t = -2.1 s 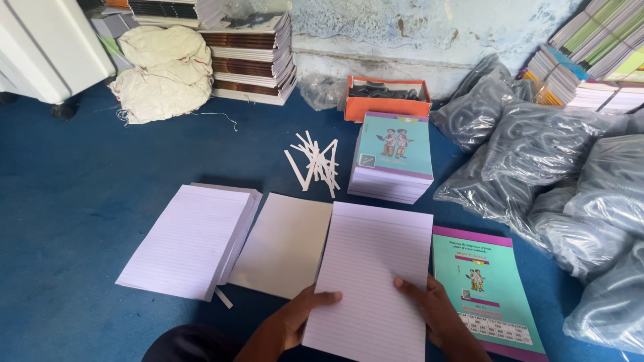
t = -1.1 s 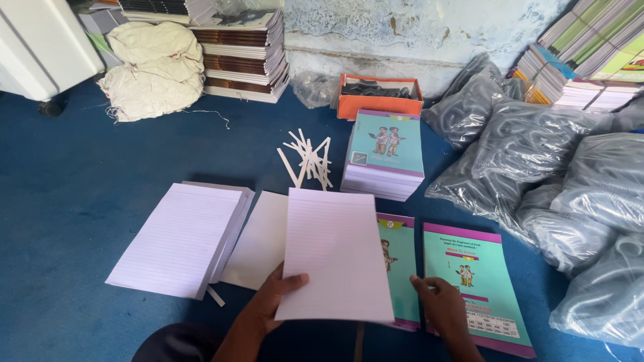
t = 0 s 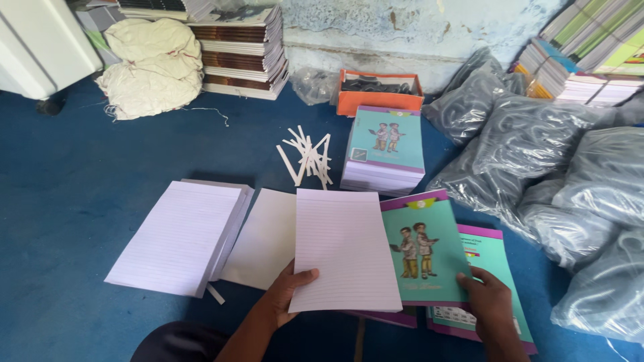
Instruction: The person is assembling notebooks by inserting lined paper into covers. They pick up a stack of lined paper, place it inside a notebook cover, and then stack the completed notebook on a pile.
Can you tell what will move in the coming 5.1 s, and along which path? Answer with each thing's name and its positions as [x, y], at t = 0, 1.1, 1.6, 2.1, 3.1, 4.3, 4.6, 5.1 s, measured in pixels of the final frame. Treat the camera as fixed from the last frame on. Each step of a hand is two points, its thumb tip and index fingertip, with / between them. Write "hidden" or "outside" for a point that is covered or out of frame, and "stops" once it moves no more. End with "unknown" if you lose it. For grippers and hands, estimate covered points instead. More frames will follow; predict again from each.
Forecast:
stack of lined paper: [343, 249] [349, 271] [347, 271] [352, 273] stops
teal front cover with two boys: [418, 249] [382, 268] [368, 270] [349, 272] stops
teal back cover with white reverse: [479, 282] [479, 282] [479, 282] [479, 282] [479, 282] [469, 283] [467, 285] [468, 293]
left hand: [318, 272]/[315, 259] [331, 285]/[324, 267] [314, 265]/[318, 272] [310, 265]/[320, 273] [310, 265]/[317, 271] [327, 284]/[318, 269] stops
right hand: [460, 276]/[463, 271] [421, 290]/[432, 287] [404, 295]/[420, 285] [386, 299]/[402, 286] [384, 301]/[399, 287] [412, 292]/[439, 280] [412, 292]/[438, 279] [417, 298]/[443, 284]

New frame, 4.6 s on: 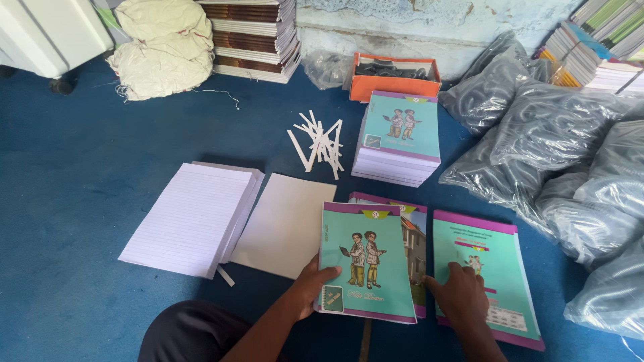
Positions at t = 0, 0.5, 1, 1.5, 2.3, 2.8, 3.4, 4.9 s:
stack of lined paper: [366, 263] [365, 262] [366, 263] [366, 263] [368, 265] [368, 264] [363, 247] [398, 260]
teal front cover with two boys: [366, 260] [365, 260] [366, 261] [365, 261] [367, 263] [367, 262] [362, 246] [398, 258]
teal back cover with white reverse: [482, 276] [482, 283] [488, 283] [483, 241] [482, 253] [468, 271] [474, 260] hidden
left hand: [339, 271]/[328, 256] [339, 270]/[329, 256] [339, 271]/[329, 256] [340, 271]/[332, 255] [339, 273]/[330, 258] [341, 271]/[331, 257] [334, 261]/[332, 245] [369, 268]/[364, 253]
right hand: [424, 281]/[451, 269] [429, 287]/[456, 274] [452, 276]/[458, 282] [492, 253]/[493, 241] [526, 247]/[526, 233] [500, 271]/[507, 263] [516, 267]/[516, 256] [447, 255]/[432, 261]

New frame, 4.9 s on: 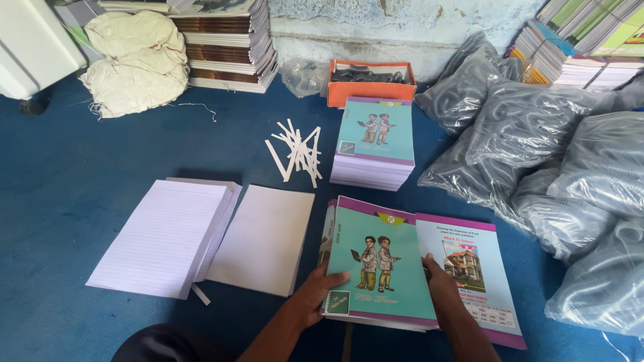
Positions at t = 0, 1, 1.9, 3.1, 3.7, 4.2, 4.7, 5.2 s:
clear plastic sheet: [264, 238] [264, 238] [265, 239] [265, 240] [286, 249] [355, 254] [377, 272] [379, 270]
left hand: [348, 275]/[345, 260] [350, 276]/[348, 266] [289, 259]/[292, 259] [282, 278]/[278, 286] [317, 273]/[311, 274] [384, 291]/[376, 292] [413, 317]/[394, 319] [351, 297]/[326, 261]
right hand: [427, 257]/[414, 264] [404, 272]/[413, 256] [403, 276]/[415, 257] stops

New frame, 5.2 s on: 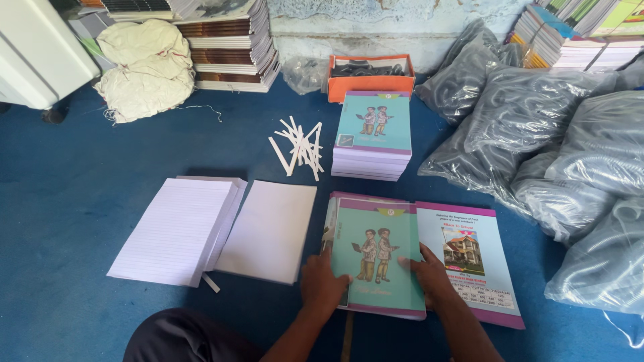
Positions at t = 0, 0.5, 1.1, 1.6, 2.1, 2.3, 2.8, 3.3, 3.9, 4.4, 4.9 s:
stack of lined paper: [376, 259] [376, 259] [375, 259] [376, 257] [377, 224] [375, 213] [365, 228] [371, 227] [375, 227] [371, 231] [369, 228]
teal front cover with two boys: [376, 256] [376, 256] [375, 256] [376, 255] [376, 227] [375, 219] [366, 235] stops
clear plastic sheet: [376, 254] [376, 255] [375, 256] [376, 255] [376, 227] [375, 219] [366, 235] stops
left hand: [351, 280]/[326, 248] [354, 287]/[331, 256] [357, 291]/[334, 261] [357, 291]/[337, 263] [326, 227]/[312, 211] [318, 207]/[296, 180] [316, 224]/[307, 209] [318, 227]/[313, 214] [311, 226]/[310, 209] [312, 226]/[314, 219] [309, 226]/[311, 219]
right hand: [401, 261]/[415, 243] [402, 260]/[413, 242] [401, 259]/[411, 243] [399, 257]/[406, 250] [393, 218]/[388, 193] [386, 210]/[370, 185] [383, 225]/[366, 198] [419, 228]/[429, 211] [431, 230]/[426, 228] [422, 236]/[420, 229] [421, 237]/[418, 230]

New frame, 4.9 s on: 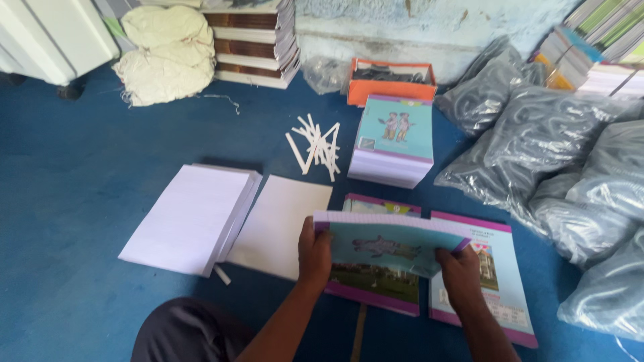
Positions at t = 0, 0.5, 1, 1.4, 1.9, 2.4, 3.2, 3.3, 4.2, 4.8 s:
stack of lined paper: [387, 239] [384, 240] [385, 241] [373, 242] [386, 222] [404, 222] [399, 225] [400, 224] [402, 230] [397, 228]
teal front cover with two boys: [387, 247] [384, 249] [383, 249] [374, 249] [389, 232] [401, 232] [396, 235] [396, 235] [398, 239] [394, 236]
clear plastic sheet: [387, 247] [384, 249] [383, 249] [374, 249] [389, 232] [401, 232] [396, 235] [396, 235] [398, 239] [394, 236]
left hand: [327, 232]/[330, 224] [326, 230]/[328, 225] [324, 231]/[328, 225] [325, 231]/[326, 225] [357, 227]/[345, 210] [370, 222]/[359, 216] [367, 230]/[355, 220] [364, 229]/[357, 221] [361, 236]/[353, 231] [361, 236]/[353, 225]
right hand: [438, 252]/[435, 245] [439, 233]/[438, 219] [363, 247]/[372, 222] [371, 243]/[369, 226] [406, 220]/[404, 204] [422, 235]/[426, 229] [415, 245]/[430, 227] [417, 245]/[428, 229] [414, 247]/[421, 235] [413, 245]/[422, 230]

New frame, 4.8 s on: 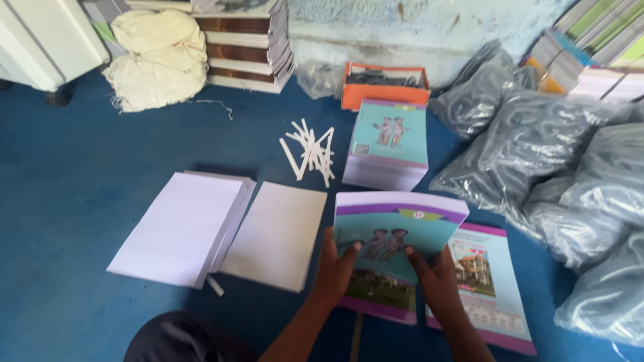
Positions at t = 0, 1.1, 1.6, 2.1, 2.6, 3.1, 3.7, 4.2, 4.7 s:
stack of lined paper: [392, 233] [393, 234] [393, 235] [390, 238] [392, 236] [391, 231] [398, 179] [400, 142] [400, 123]
teal front cover with two boys: [389, 241] [390, 243] [388, 244] [387, 247] [388, 245] [388, 240] [398, 177] [400, 139] [400, 120]
clear plastic sheet: [389, 241] [390, 243] [388, 244] [387, 247] [388, 245] [388, 240] [398, 177] [400, 139] [400, 120]
left hand: [357, 243]/[349, 231] [351, 247]/[347, 235] [350, 248]/[344, 236] [351, 249]/[341, 241] [351, 248]/[345, 241] [352, 243]/[344, 236] [367, 169]/[362, 163] [374, 129]/[369, 129] [376, 111]/[371, 112]
right hand: [409, 250]/[418, 235] [419, 257]/[422, 239] [418, 262]/[419, 250] [424, 269]/[423, 259] [424, 265]/[425, 255] [426, 263]/[427, 251] [441, 189]/[436, 189] [439, 146]/[438, 149] [434, 123]/[433, 127]

